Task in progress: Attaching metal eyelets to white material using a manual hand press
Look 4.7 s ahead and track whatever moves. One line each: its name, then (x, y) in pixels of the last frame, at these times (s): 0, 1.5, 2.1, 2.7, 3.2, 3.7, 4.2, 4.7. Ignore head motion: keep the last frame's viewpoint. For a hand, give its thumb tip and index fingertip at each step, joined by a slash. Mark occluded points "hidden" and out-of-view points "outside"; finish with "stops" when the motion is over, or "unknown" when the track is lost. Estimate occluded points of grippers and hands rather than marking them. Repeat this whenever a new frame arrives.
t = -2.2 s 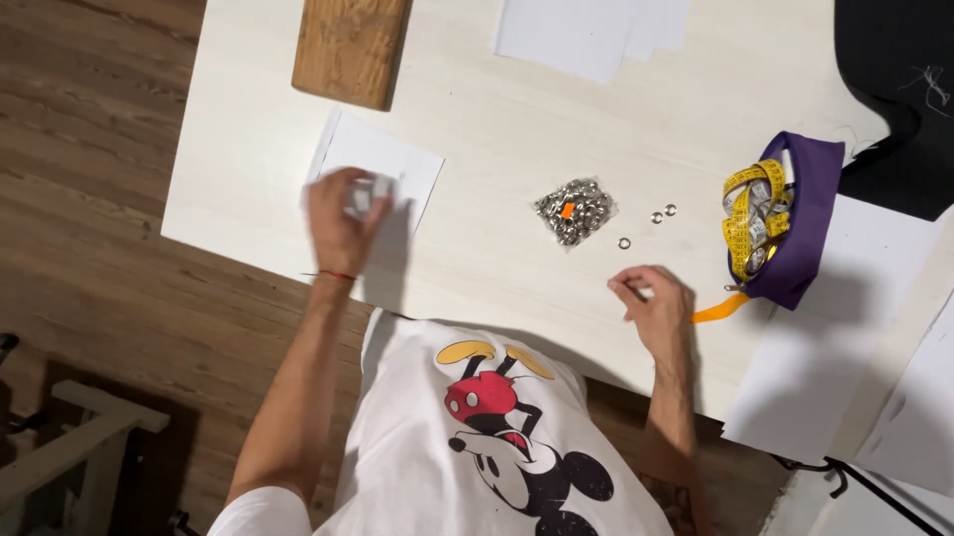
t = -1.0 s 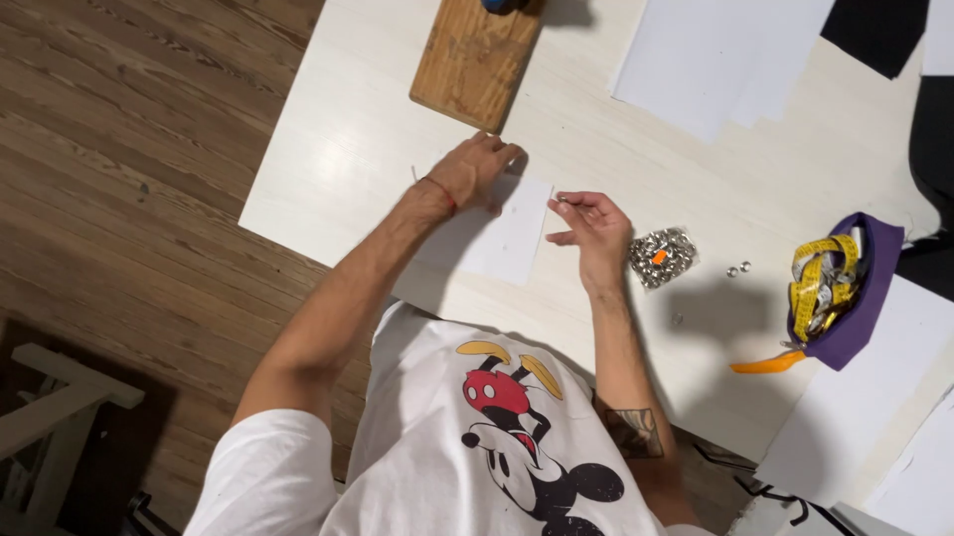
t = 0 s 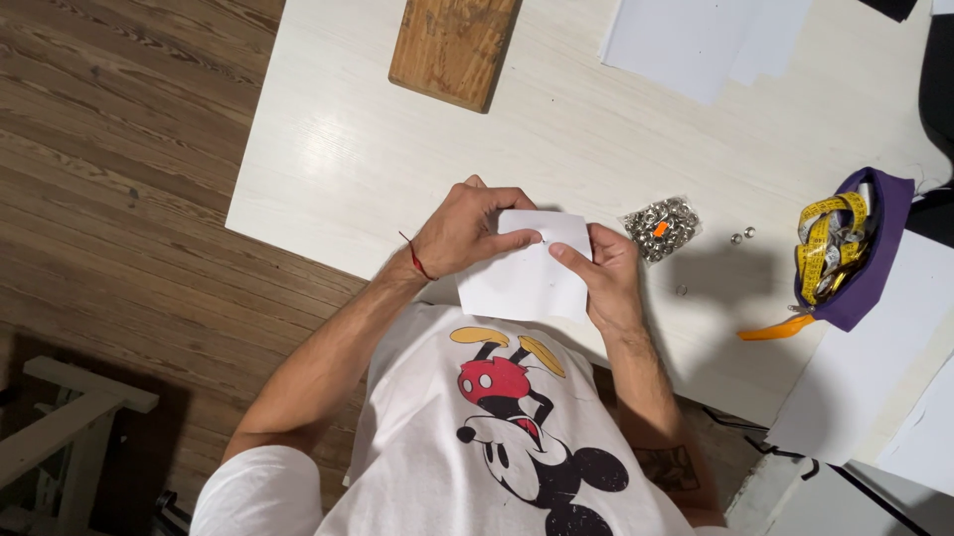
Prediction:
white fabric square: (528, 268) (544, 278) (547, 285) (545, 293) (543, 287) (550, 280) (545, 293) (556, 299)
silver metal eyelet: (544, 241) (556, 262) (568, 261) (555, 271) (559, 266) stops
left hand: (532, 238)/(535, 222) (548, 268)/(574, 202) (558, 275)/(568, 179) (547, 283)/(561, 181) (548, 281)/(572, 190) (550, 274)/(577, 183) (547, 274)/(563, 185) (554, 279)/(567, 191)
right hand: (548, 247)/(560, 233) (561, 261)/(566, 261) (580, 242)/(574, 268) (564, 261)/(572, 274) (568, 266)/(571, 267) (577, 263)/(581, 263) (572, 255)/(573, 264) (571, 280)/(572, 262)

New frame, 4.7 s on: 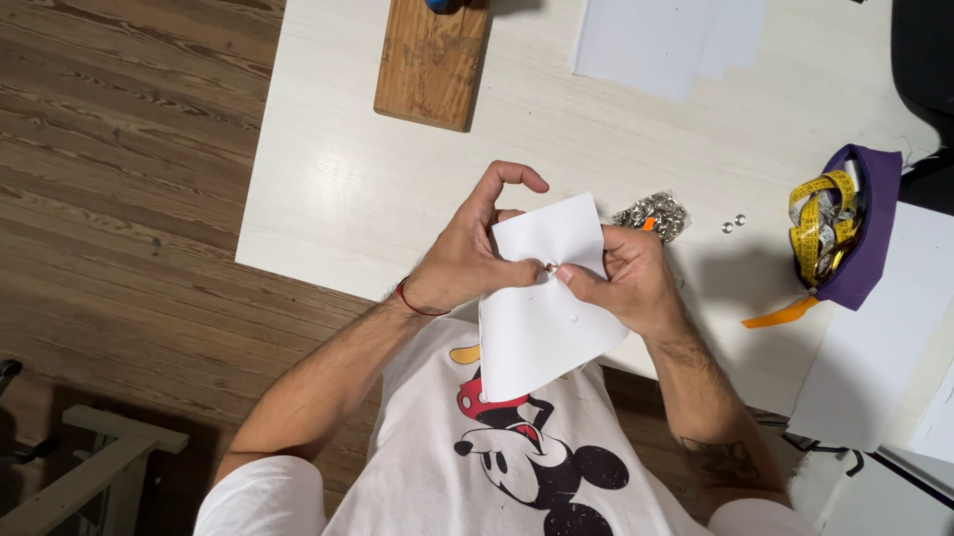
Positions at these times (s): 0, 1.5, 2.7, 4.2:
white fabric square: (546, 295) (542, 196) (521, 212) (522, 224)
silver metal eyelet: (550, 268) (546, 239) (511, 247) (502, 243)
left hand: (537, 274)/(541, 190) (544, 240)/(534, 242) (516, 280)/(533, 257) (530, 233)/(576, 208)
right hand: (560, 276)/(560, 259) (559, 247)/(553, 254) (668, 296)/(690, 267) (724, 255)/(729, 245)

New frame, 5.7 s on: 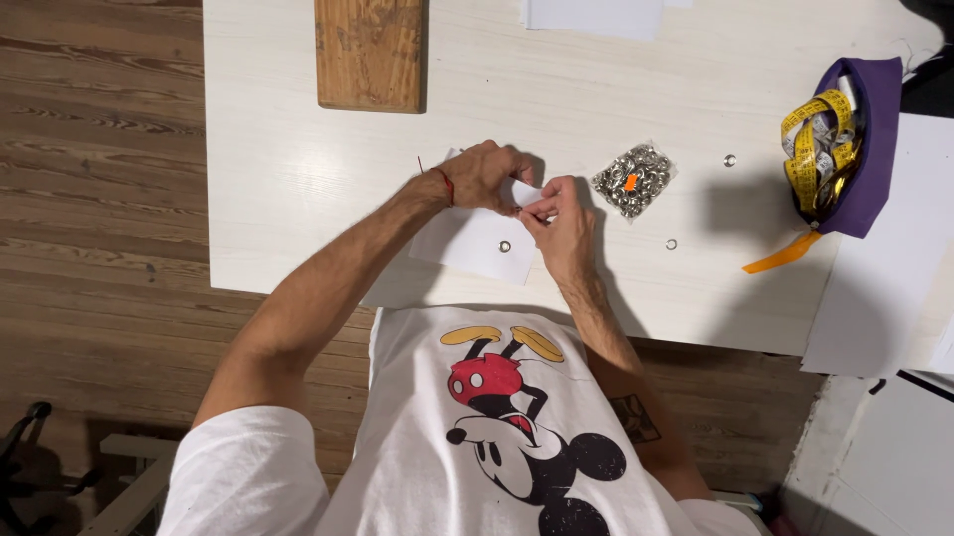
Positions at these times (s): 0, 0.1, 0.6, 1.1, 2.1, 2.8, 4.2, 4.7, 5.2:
white fabric square: (480, 226) (481, 225) (540, 233) (512, 289) (518, 348) (510, 333) (523, 350) (528, 341) (511, 352)
silver metal eyelet: (504, 246) (505, 241) (525, 252) (577, 281) (580, 317) hidden (571, 327) (580, 317) (559, 373)
silver metal eyelet: hidden hidden hidden (566, 328) (556, 372) (551, 374) (468, 341) (476, 328) (452, 335)
left hand: (516, 215)/(530, 189) (514, 216)/(528, 186) (527, 229)/(518, 224) (547, 364)/(541, 379) (529, 434)/(519, 447) (520, 415)/(500, 445) (449, 383)/(396, 359) (485, 383)/(447, 371) (509, 466)/(535, 481)
right hand: (524, 213)/(545, 192) (524, 212)/(547, 180) (537, 216)/(545, 223) (601, 370)/(608, 370) (640, 410)/(630, 419) (622, 425)/(630, 459) (573, 407)/(635, 316) (603, 345)/(602, 329) (581, 361)/(579, 379)

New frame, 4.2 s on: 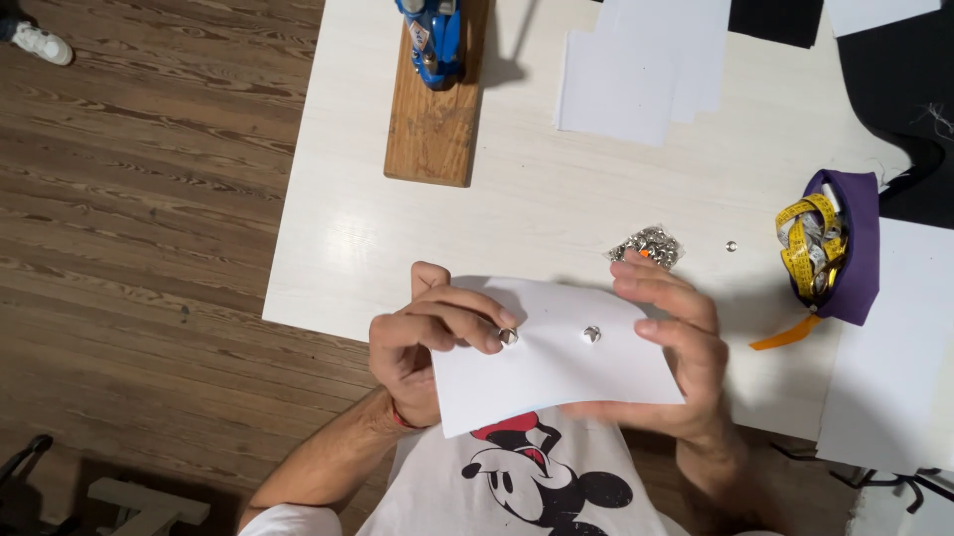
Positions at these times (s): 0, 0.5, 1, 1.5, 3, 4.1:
white fabric square: (552, 351) (555, 347) (546, 338) (554, 359) (559, 367) (564, 375)
silver metal eyelet: (592, 333) (598, 329) (585, 356) (587, 390) (576, 399) (581, 413)
left hand: (490, 372)/(445, 354) (517, 380)/(485, 371) (543, 417)/(563, 428) (522, 454)/(561, 404) (564, 412)/(567, 430) (551, 419)/(551, 453)
right hand: (591, 410)/(643, 327) (617, 352)/(616, 344) (599, 362)/(597, 378) (603, 400)/(603, 407) (665, 440)/(630, 442) (697, 451)/(595, 419)

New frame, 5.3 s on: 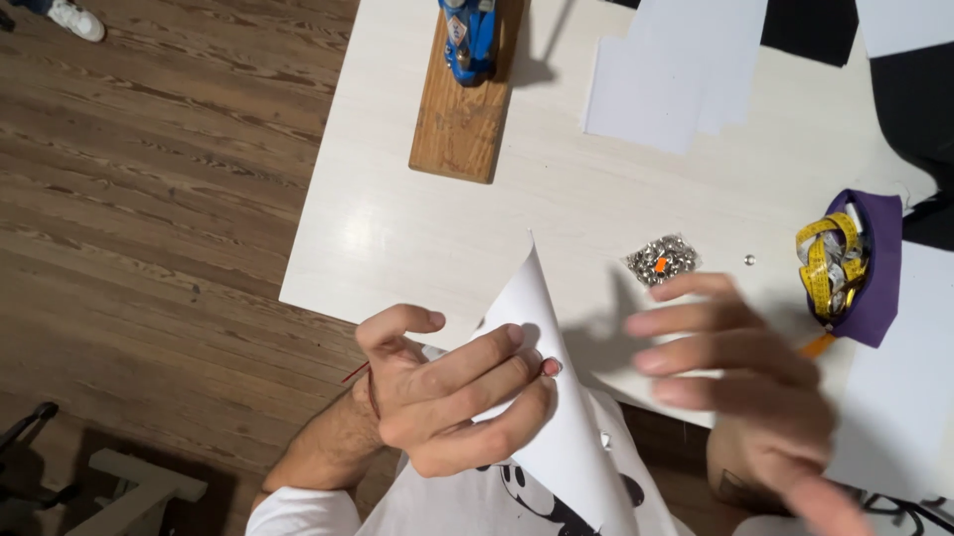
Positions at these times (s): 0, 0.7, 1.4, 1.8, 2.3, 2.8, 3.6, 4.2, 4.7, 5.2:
white fabric square: (549, 390) (553, 389) (501, 265) (497, 238) (486, 251) (485, 239) stops
silver metal eyelet: (605, 441) (614, 462) (529, 270) (516, 253) (507, 274) stops
silver metal eyelet: (552, 366) (559, 392) (490, 280) (473, 253) (475, 275) stops
thin metal washer ring: (703, 321) (703, 321) (703, 321) (692, 328) (594, 299) (495, 270) stops
left hand: (538, 363)/(533, 399) (531, 408)/(556, 418) (479, 256)/(479, 264) (472, 254)/(475, 260) (469, 318)/(468, 293) (498, 286)/(496, 277) stops
right hand: (843, 510)/(652, 392) (639, 523)/(577, 404) (797, 260)/(790, 231) (683, 335)/(694, 319) (669, 334)/(677, 325) (504, 271)/(502, 270) (504, 274)/(504, 265) (503, 274)/(500, 266) (509, 273)/(506, 264) (500, 274)/(500, 263)

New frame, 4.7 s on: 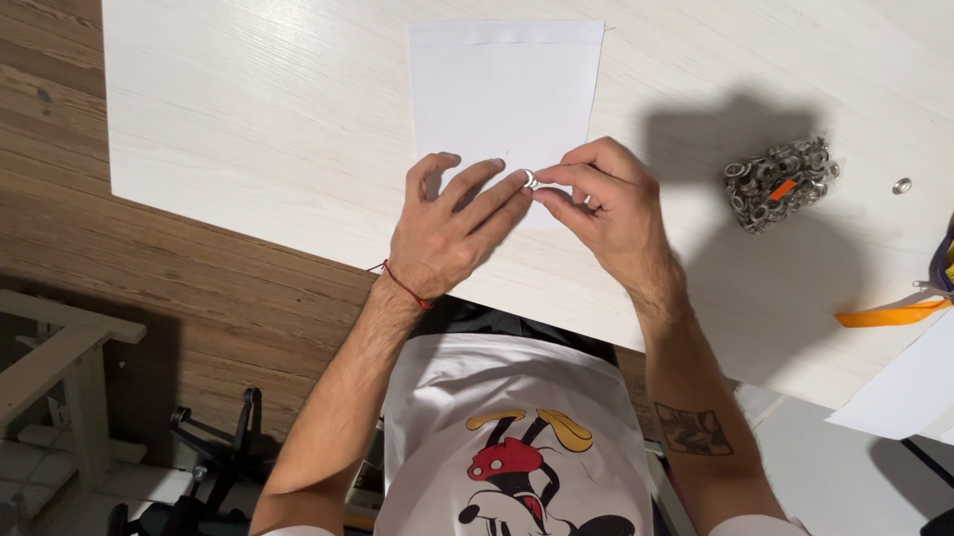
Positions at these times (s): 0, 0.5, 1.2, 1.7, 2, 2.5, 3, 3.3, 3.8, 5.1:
white fabric square: (504, 116) (503, 116) (515, 119) (520, 115) (526, 119) stops
thin metal washer ring: (534, 183) (530, 181) (536, 184) (539, 185) (540, 175) (552, 172) (545, 187) (547, 192) (544, 190) (540, 187)
right hand: (540, 185)/(538, 170) (525, 185)/(529, 168) (541, 184)/(539, 173) (543, 191)/(544, 179) (552, 175)/(550, 170) (561, 177)/(562, 167) (548, 190)/(552, 201) (553, 194)/(555, 189) (549, 194)/(554, 179) (548, 188)/(548, 176)

